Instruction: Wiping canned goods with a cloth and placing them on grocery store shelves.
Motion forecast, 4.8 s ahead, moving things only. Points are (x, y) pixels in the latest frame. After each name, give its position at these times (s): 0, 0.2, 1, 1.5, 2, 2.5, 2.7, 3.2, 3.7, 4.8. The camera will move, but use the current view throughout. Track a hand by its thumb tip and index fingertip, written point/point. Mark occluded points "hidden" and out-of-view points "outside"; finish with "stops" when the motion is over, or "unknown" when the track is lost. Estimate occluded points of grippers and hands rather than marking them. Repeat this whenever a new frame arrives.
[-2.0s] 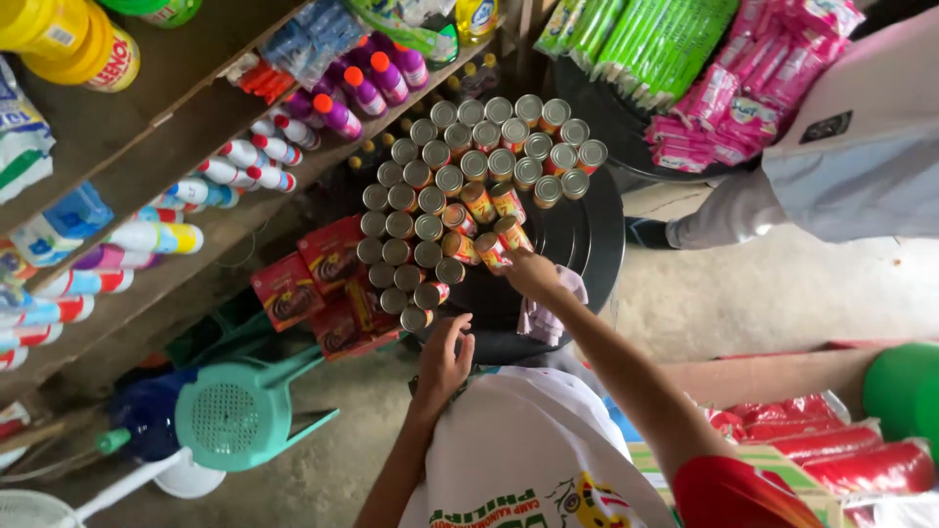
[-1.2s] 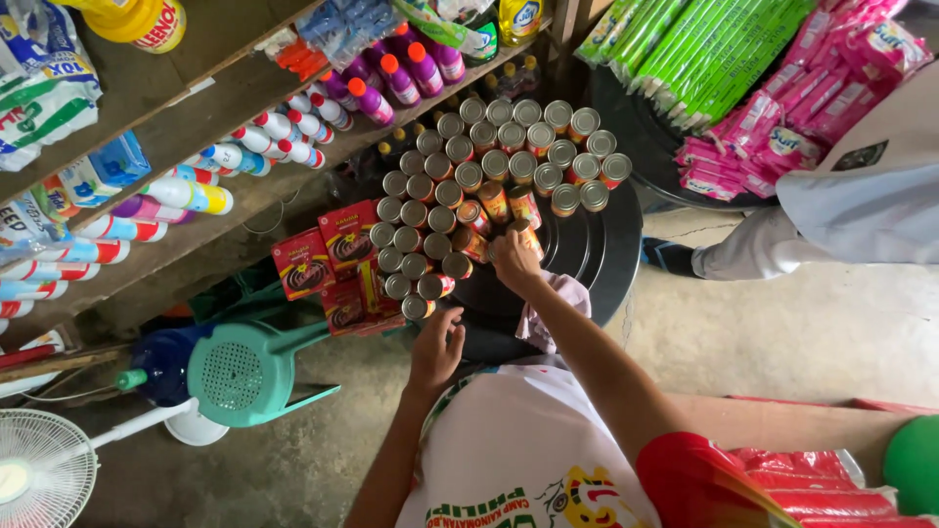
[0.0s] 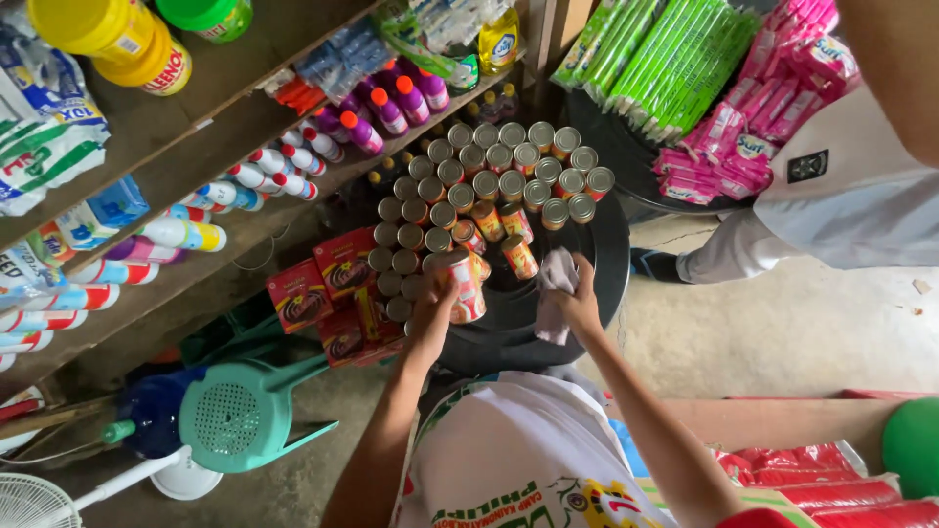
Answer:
red and yellow Lucky 7 can: (461, 286) (491, 265) (498, 243) (495, 241) (496, 250) (464, 262) (468, 256) (474, 267) (467, 265) (480, 264)
pale lilac cloth: (556, 293) (527, 280) (498, 305) (497, 319) (497, 305) (505, 300) (529, 272) (487, 277) (453, 296) (481, 291)
left hand: (454, 280)/(450, 262) (470, 251)/(487, 230) (508, 273)/(504, 228) (468, 254)/(520, 238) (488, 259)/(504, 243) (442, 257)/(477, 230) (438, 250)/(470, 230) (454, 255)/(475, 239) (464, 258)/(473, 235) (469, 265)/(484, 240)
right hand: (553, 297)/(575, 263) (529, 291)/(529, 235) (500, 330)/(486, 293) (506, 347)/(486, 313) (500, 306)/(495, 259) (513, 286)/(503, 265) (536, 254)/(530, 252) (499, 293)/(498, 242) (482, 330)/(466, 295) (509, 334)/(484, 301)

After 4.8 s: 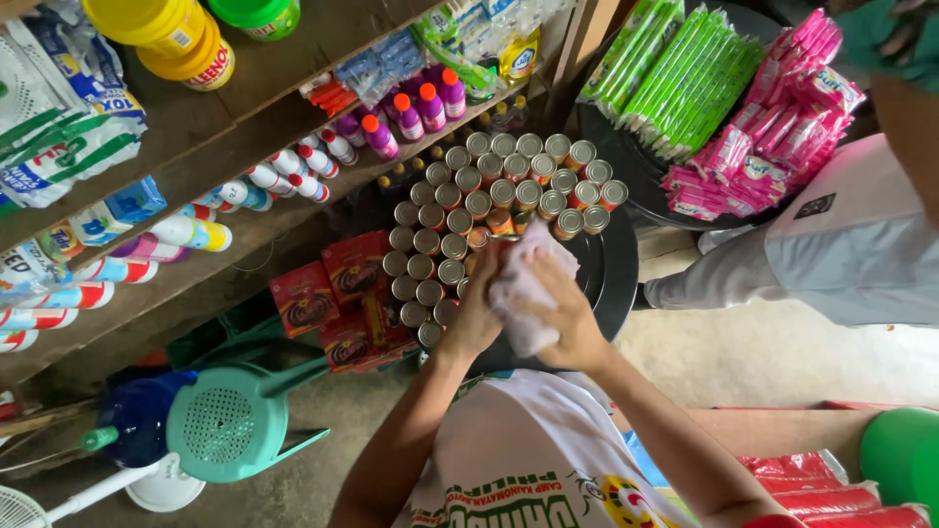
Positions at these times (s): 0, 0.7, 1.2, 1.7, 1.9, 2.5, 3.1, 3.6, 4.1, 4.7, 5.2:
red and yellow Lucky 7 can: (503, 264) hidden hidden hidden hidden hidden (545, 269) (566, 266) (584, 277) (591, 296) (578, 304)
pale lilac cloth: (530, 287) (525, 285) (522, 294) (517, 299) (511, 292) (523, 291) (569, 306) (607, 311) (646, 308) (629, 289) (614, 317)
left hand: (494, 264)/(507, 241) (488, 255)/(519, 245) (506, 279)/(514, 245) (496, 270)/(510, 248) (486, 267)/(510, 246) (495, 271)/(518, 252) (561, 311)/(556, 262) (549, 259)/(592, 251) (587, 302)/(589, 248) (598, 321)/(595, 264) (595, 327)/(577, 279)
right hand: (532, 334)/(509, 300) (523, 341)/(506, 308) (530, 336)/(514, 293) (517, 357)/(490, 327) (511, 336)/(502, 297) (517, 354)/(501, 320) (553, 357)/(545, 317) (598, 350)/(577, 310) (625, 324)/(611, 284) (609, 290)/(602, 259) (609, 286)/(584, 280)

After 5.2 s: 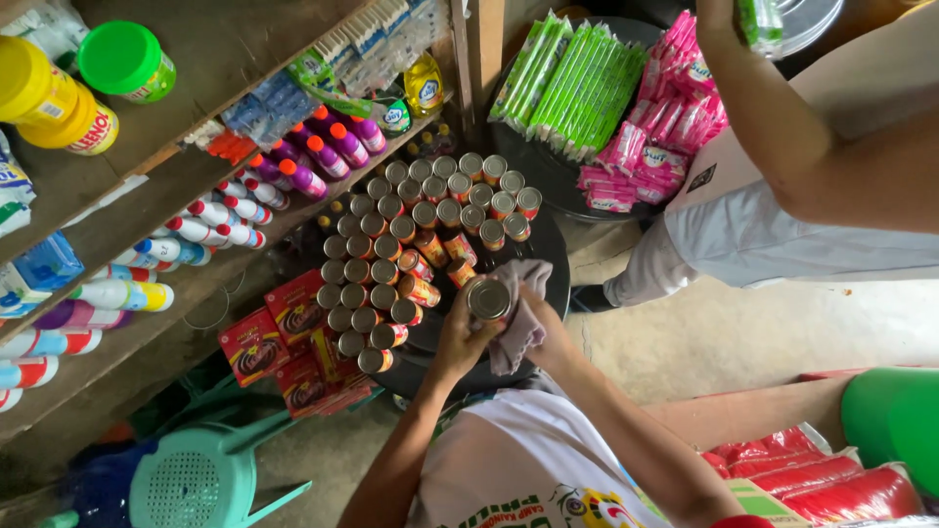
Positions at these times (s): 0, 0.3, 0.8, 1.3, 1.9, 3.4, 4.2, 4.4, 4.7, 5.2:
red and yellow Lucky 7 can: (489, 304) (463, 309) (422, 328) (443, 330) (473, 283) (124, 317) outside outside outside outside
pale lilac cloth: (521, 311) (509, 335) (479, 316) (498, 318) stops
left hand: (506, 323)/(487, 279) (475, 327)/(455, 290) (412, 328)/(413, 306) (429, 328)/(433, 309) (467, 330)/(449, 285) (214, 387)/(148, 356) outside outside outside outside
right hand: (524, 282)/(501, 280) (510, 309)/(491, 312) (489, 319)/(509, 297) (471, 333)/(463, 315) (487, 296)/(474, 290) (143, 340)/(123, 301) outside outside outside outside

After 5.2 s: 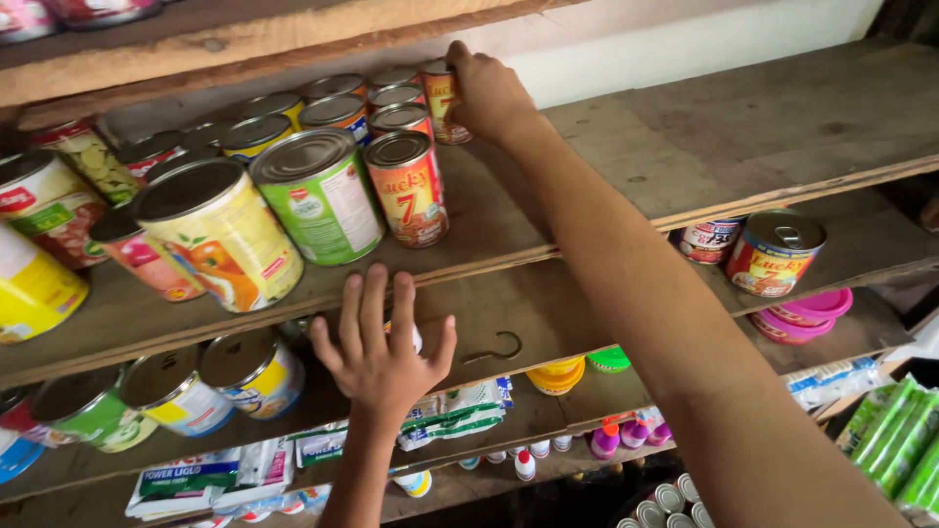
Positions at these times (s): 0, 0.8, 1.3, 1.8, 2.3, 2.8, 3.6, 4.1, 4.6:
right hand: (454, 114)/(454, 61) (464, 117)/(462, 34) (645, 275)/(650, 254) outside outside outside outside outside outside

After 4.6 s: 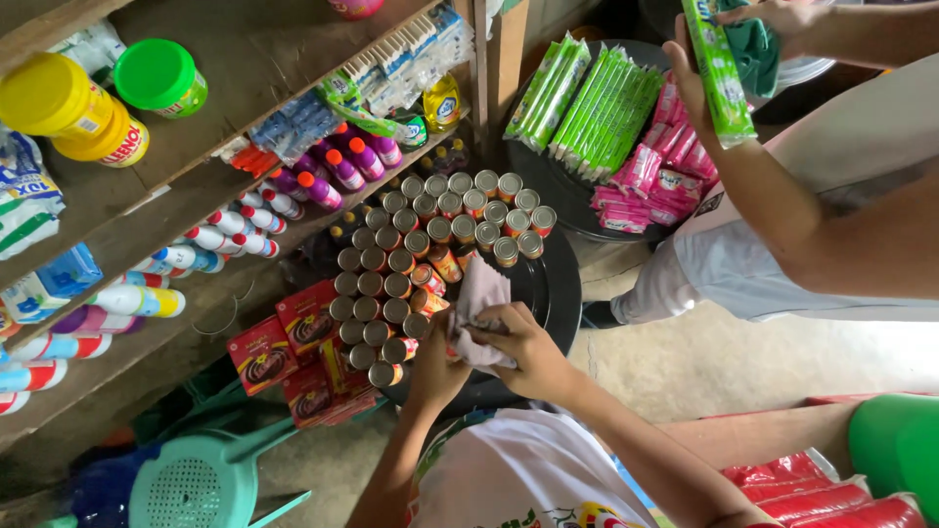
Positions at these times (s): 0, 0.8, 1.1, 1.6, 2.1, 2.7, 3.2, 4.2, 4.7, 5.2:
red and yellow Lucky 7 can: (453, 337) (442, 318) (445, 313) (448, 304) (452, 303) (458, 315) hidden hidden (458, 316) (470, 304)
pale lilac cloth: (483, 312) (472, 326) (479, 322) (496, 297) (470, 313) (487, 296) (475, 279) (474, 300) (472, 288) (510, 264)
left hand: (478, 345)/(462, 308) (462, 334)/(447, 293) (463, 331)/(447, 288) (459, 314)/(445, 274) (457, 297)/(465, 271) (439, 288)/(466, 278) (447, 288)/(470, 266) (436, 283)/(457, 267) (453, 289)/(472, 272) (450, 299)/(460, 275)
right hand: (497, 361)/(472, 328) (467, 333)/(473, 312) (473, 318)/(483, 294) (488, 295)/(491, 267) (469, 321)/(461, 281) (485, 311)/(478, 279) (467, 326)/(456, 285) (476, 314)/(475, 291) (479, 290)/(481, 258) (506, 246)/(519, 228)

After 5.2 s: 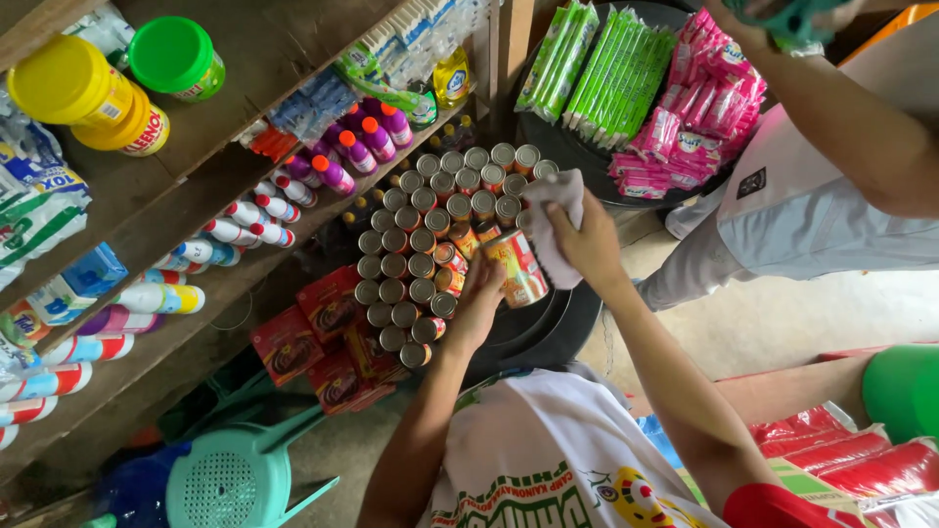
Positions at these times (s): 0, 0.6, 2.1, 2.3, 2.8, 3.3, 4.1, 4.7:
red and yellow Lucky 7 can: (515, 268) (510, 271) (538, 271) (539, 288) (500, 259) (531, 278) (491, 300) (474, 295)
pale lilac cloth: (555, 226) (521, 261) (552, 300) (554, 300) (537, 280) (552, 307) (508, 302) (540, 289)
left hand: (494, 265)/(501, 240) (493, 247)/(504, 226) (544, 292)/(538, 234) (538, 302)/(548, 260) (522, 272)/(499, 249) (541, 296)/(530, 248) (507, 306)/(496, 279) (491, 293)/(477, 283)
right hand: (549, 208)/(562, 189) (509, 267)/(522, 218) (547, 229)/(526, 237) (548, 228)/(526, 238) (541, 247)/(531, 237) (561, 241)/(536, 247) (496, 300)/(508, 277) (514, 271)/(524, 267)

